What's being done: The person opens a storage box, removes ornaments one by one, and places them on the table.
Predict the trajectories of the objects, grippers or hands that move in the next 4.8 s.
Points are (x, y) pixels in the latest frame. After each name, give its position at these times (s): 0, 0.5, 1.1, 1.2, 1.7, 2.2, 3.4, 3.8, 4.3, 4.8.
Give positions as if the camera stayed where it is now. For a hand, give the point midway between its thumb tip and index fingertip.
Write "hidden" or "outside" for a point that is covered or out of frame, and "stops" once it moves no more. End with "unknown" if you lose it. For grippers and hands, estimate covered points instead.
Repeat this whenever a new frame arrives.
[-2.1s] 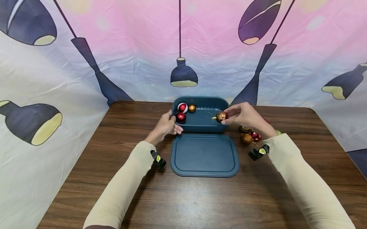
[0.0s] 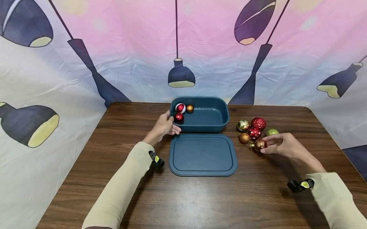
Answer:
right hand: (257, 146) (257, 146) (258, 140) (256, 138) (239, 130) (217, 124) (182, 119) (177, 119) (175, 117) (175, 117)

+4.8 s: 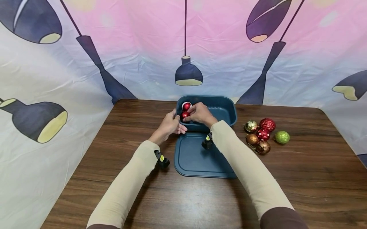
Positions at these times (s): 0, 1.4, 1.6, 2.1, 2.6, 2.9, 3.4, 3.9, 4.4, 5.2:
shiny red ornament: (185, 115) (210, 111) (217, 112) (242, 118) (265, 128) (274, 135) (279, 144) (278, 149) stops
right hand: (181, 116) (206, 111) (214, 112) (239, 118) (262, 129) (271, 135) (278, 144) (277, 149) (277, 151) (277, 133)

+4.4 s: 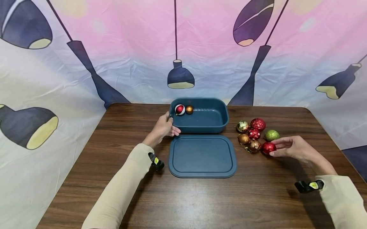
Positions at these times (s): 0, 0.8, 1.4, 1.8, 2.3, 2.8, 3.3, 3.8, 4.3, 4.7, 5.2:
small gold ornament: (189, 110) (189, 110) (189, 110) (189, 110) (189, 110) (189, 110) (189, 110) (188, 109) (190, 109) (196, 106) (204, 105)
right hand: (267, 149) (266, 132) (238, 121) (215, 117) (194, 117) (187, 114) (186, 111) (184, 110) (187, 110) (193, 106) (200, 107)

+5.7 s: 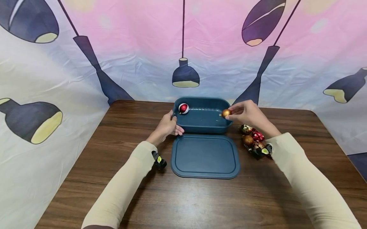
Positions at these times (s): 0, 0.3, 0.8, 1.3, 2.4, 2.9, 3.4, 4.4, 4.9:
small gold ornament: (226, 114) (237, 120) (249, 135) (248, 150) (246, 156) stops
right hand: (223, 115) (234, 121) (246, 136) (245, 152) (245, 158) (245, 152) (228, 132) (184, 116) (181, 110)

